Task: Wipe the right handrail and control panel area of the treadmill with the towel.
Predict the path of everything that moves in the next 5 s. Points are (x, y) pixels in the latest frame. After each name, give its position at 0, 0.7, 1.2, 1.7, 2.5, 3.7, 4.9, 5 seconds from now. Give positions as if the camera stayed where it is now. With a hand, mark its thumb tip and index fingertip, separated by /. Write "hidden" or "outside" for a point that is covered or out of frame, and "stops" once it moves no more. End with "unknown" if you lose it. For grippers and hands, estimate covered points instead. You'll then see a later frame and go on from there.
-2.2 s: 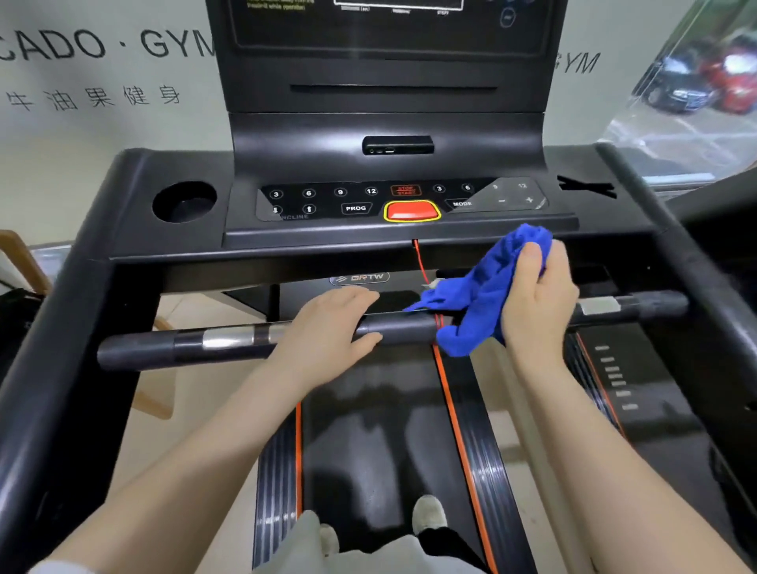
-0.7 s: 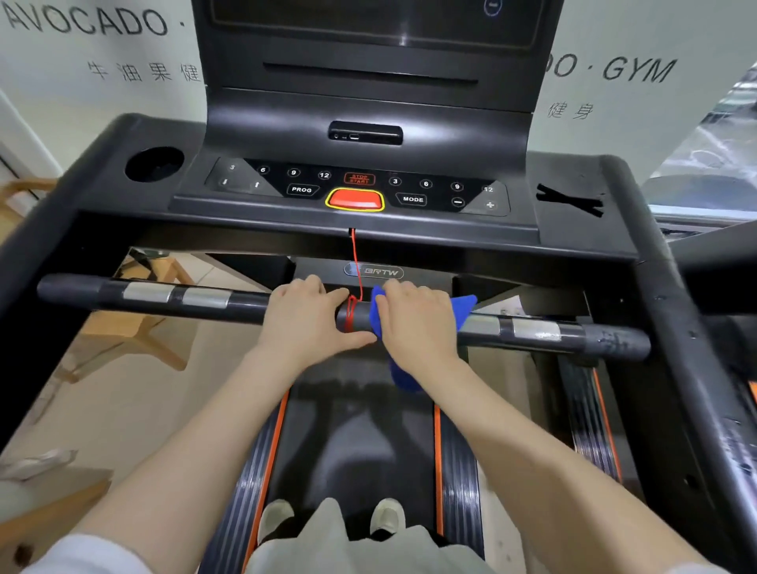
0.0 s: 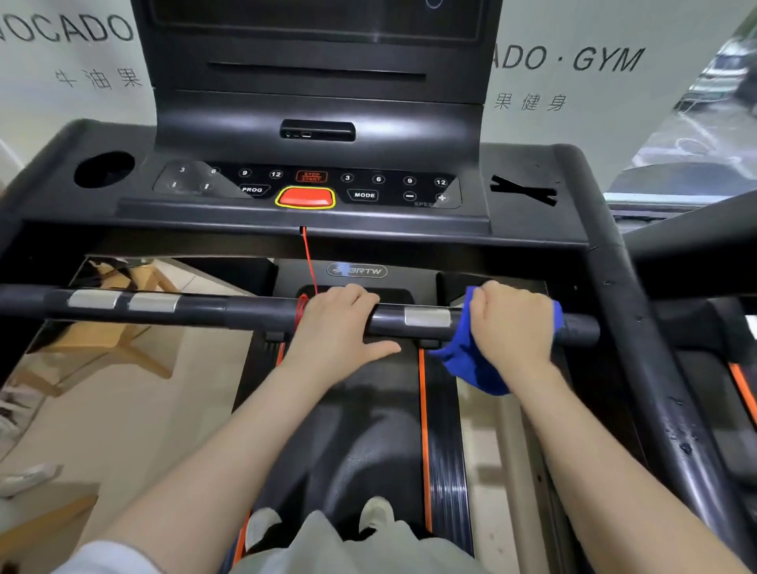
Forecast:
blue towel: (483, 343) (532, 346) (433, 350) (325, 335) (332, 302) (510, 357) (531, 330) (524, 329)
left hand: (399, 345)/(375, 298) (421, 324)/(397, 293) (420, 323)/(396, 282) (310, 287)/(327, 264) (309, 328)/(325, 288) (461, 332)/(463, 277) (475, 344)/(459, 286) (458, 345)/(446, 291)
right hand: (489, 308)/(494, 322) (561, 298)/(562, 307) (447, 304)/(446, 312) (322, 282)/(336, 298) (352, 276)/(360, 271) (511, 290)/(523, 299) (536, 297)/(536, 301) (528, 287)/(541, 301)

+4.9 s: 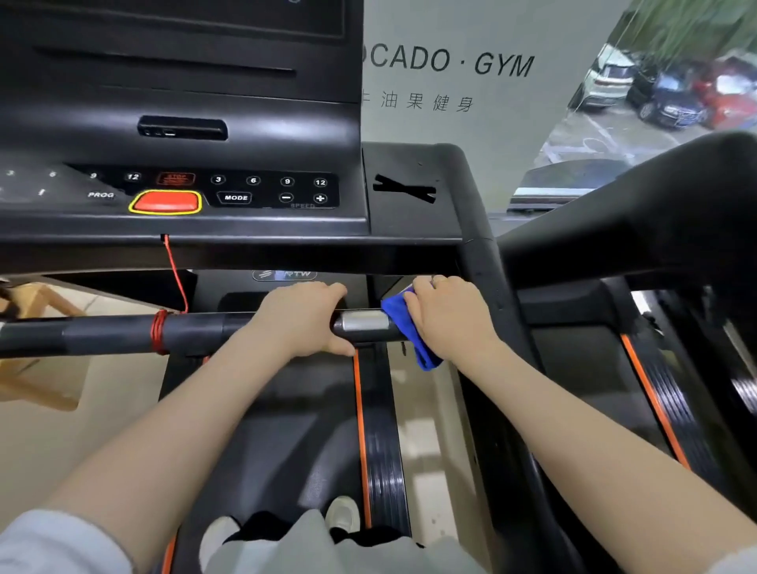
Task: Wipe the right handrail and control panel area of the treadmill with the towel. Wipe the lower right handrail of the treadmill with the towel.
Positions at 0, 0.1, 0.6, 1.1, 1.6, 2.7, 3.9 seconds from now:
blue towel: (413, 325) (407, 325) (425, 338) (390, 230) (397, 219) (441, 167) (406, 174)
left hand: (356, 345)/(343, 287) (342, 347)/(331, 293) (337, 350)/(324, 302) (350, 226)/(354, 206) (365, 199)/(360, 152) (388, 192)/(372, 142) (366, 163)/(369, 142)
right hand: (412, 293)/(420, 296) (407, 284)/(422, 296) (399, 286)/(422, 296) (396, 187)/(418, 164) (373, 182)/(366, 164) (445, 171)/(436, 152) (402, 177)/(374, 155)

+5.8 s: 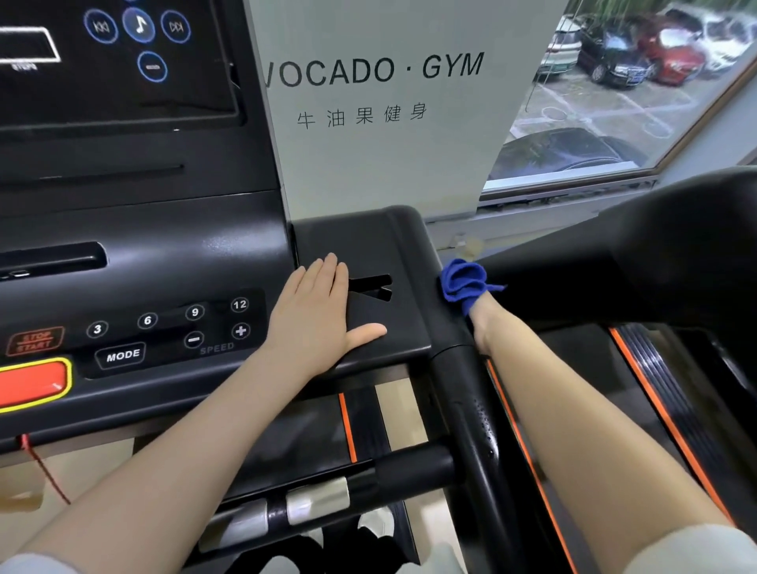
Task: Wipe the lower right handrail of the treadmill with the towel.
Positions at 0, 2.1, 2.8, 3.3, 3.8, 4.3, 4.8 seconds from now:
blue towel: (465, 284) (480, 360) (431, 413) (485, 408) (508, 394) (496, 454) (433, 409)
left hand: (385, 321)/(343, 254) (360, 397)/(387, 355) (367, 373)/(394, 332) (372, 383)/(394, 334) (412, 502)/(417, 438) (408, 503)/(408, 440) (408, 494)/(398, 442)
right hand: (451, 277)/(433, 291) (477, 327)/(468, 311) (373, 424)/(404, 428) (445, 442)/(446, 410) (467, 391)/(475, 395) (508, 458)/(492, 437) (427, 441)/(416, 435)

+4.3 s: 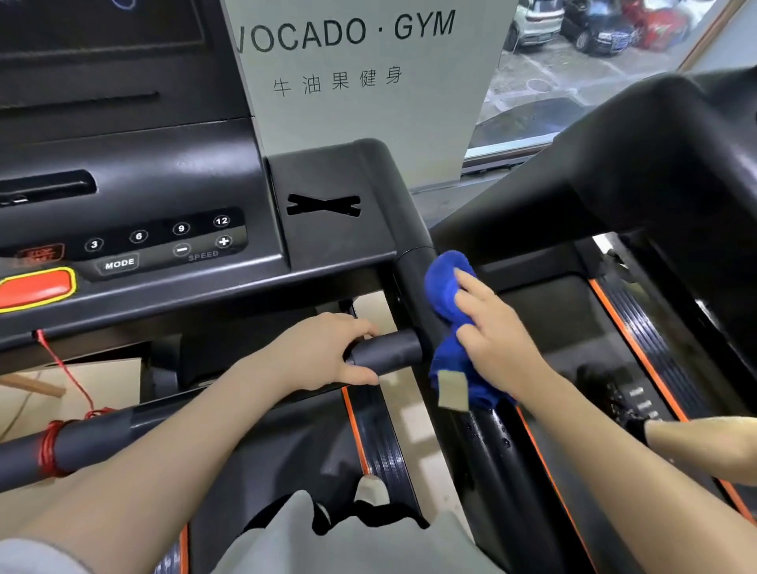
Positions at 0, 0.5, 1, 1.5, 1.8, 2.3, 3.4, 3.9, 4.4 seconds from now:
blue towel: (455, 331) (400, 299) (459, 337) (461, 354) (463, 374) (476, 427) (516, 461) (473, 422) (450, 429)
left hand: (381, 377)/(382, 334) (381, 371)/(373, 336) (390, 368)/(401, 313) (387, 366)/(398, 311) (386, 363)/(394, 312) (383, 365)/(392, 315) (414, 407)/(459, 353) (403, 411)/(426, 340) (360, 488)/(384, 407)
right hand: (464, 329)/(454, 321) (393, 319)/(388, 329) (431, 292)/(441, 310) (448, 334)/(465, 344) (465, 467)/(446, 433) (462, 492)/(456, 456) (475, 447)/(482, 408) (444, 506)/(428, 446) (436, 479)/(426, 426)

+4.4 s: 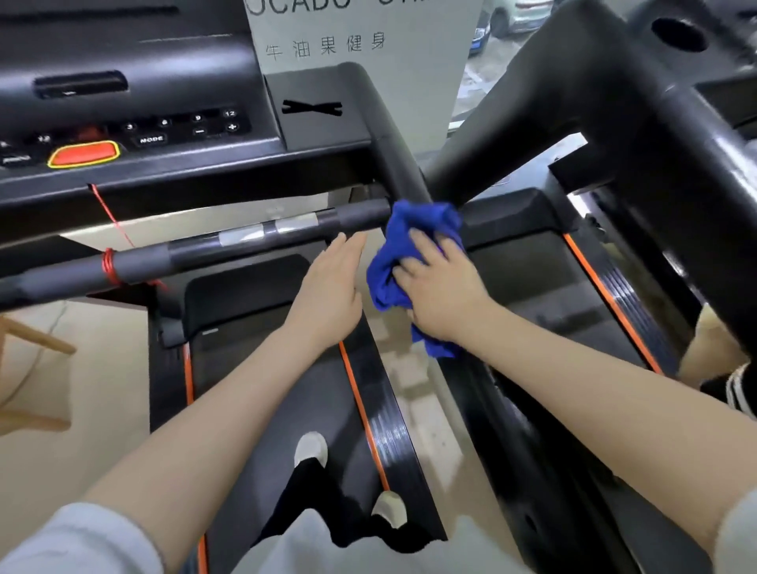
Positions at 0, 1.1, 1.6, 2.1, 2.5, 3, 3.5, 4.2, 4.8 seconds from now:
blue towel: (413, 263) (460, 312) (428, 388) (496, 352) (545, 424) (528, 413) (531, 384) (545, 393) (570, 479)
left hand: (343, 286)/(360, 229) (414, 280)/(422, 253) (364, 289)/(378, 269) (399, 333)/(437, 307) (456, 364)/(490, 329) (455, 357)/(489, 330) (447, 357)/(481, 314) (477, 355)/(478, 310) (499, 368)/(475, 314)
right hand: (402, 297)/(396, 267) (450, 358)/(441, 327) (433, 412)/(433, 406) (479, 328)/(475, 348) (506, 406)/(556, 447) (526, 388)/(558, 345) (497, 337)/(516, 325) (516, 349)/(500, 380) (535, 452)/(546, 391)

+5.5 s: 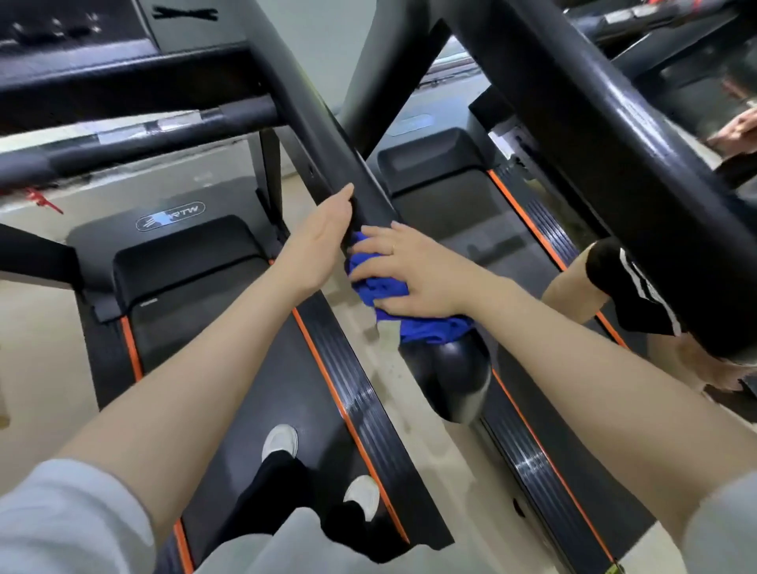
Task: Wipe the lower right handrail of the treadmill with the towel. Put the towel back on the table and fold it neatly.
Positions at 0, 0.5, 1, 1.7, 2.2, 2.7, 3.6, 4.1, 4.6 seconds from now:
blue towel: (402, 296) (390, 317) (370, 278) (436, 300) (481, 394) (421, 309) (200, 445) (135, 563) outside
left hand: (345, 206)/(349, 188) (287, 203)/(299, 190) (285, 231)/(300, 219) (377, 292)/(370, 242) (416, 330)/(423, 285) (355, 302)/(364, 267) (189, 400)/(213, 351) (117, 528)/(118, 512) outside
right hand: (378, 302)/(356, 279) (373, 330)/(369, 326) (350, 298)/(344, 288) (421, 284)/(410, 262) (474, 382)/(468, 383) (395, 315)/(414, 289) (184, 442)/(175, 387) (149, 494)/(78, 511) outside

